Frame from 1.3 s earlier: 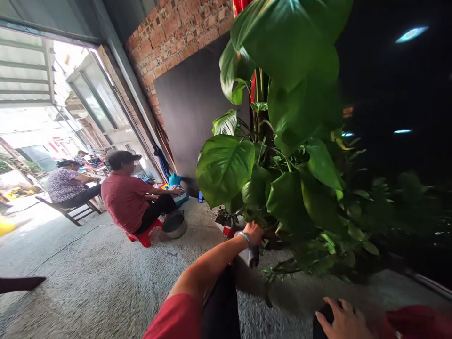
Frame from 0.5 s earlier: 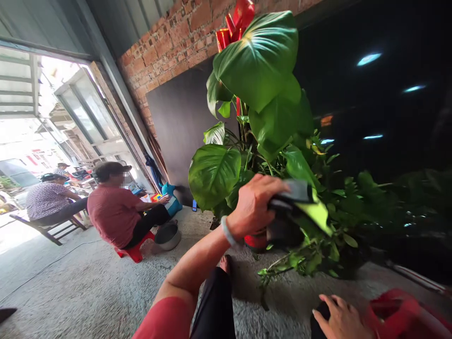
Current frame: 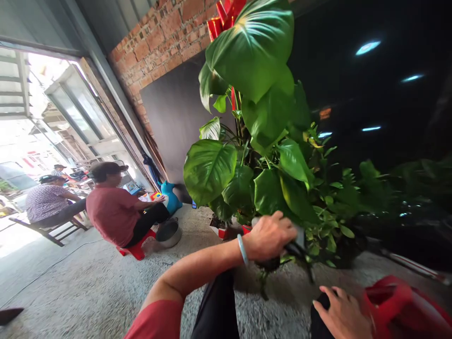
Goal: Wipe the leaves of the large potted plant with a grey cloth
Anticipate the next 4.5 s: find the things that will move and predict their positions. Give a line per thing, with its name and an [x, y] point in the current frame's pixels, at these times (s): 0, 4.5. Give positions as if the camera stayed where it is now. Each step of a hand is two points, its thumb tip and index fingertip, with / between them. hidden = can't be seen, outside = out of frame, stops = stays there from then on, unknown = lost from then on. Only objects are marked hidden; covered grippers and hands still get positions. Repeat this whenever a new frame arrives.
pair of small black and neon-yellow sandals: [295, 245] [270, 302]
left hand: [287, 240]/[287, 241] [273, 284]/[277, 289]
right hand: [321, 298]/[320, 290] [330, 305]/[330, 299]

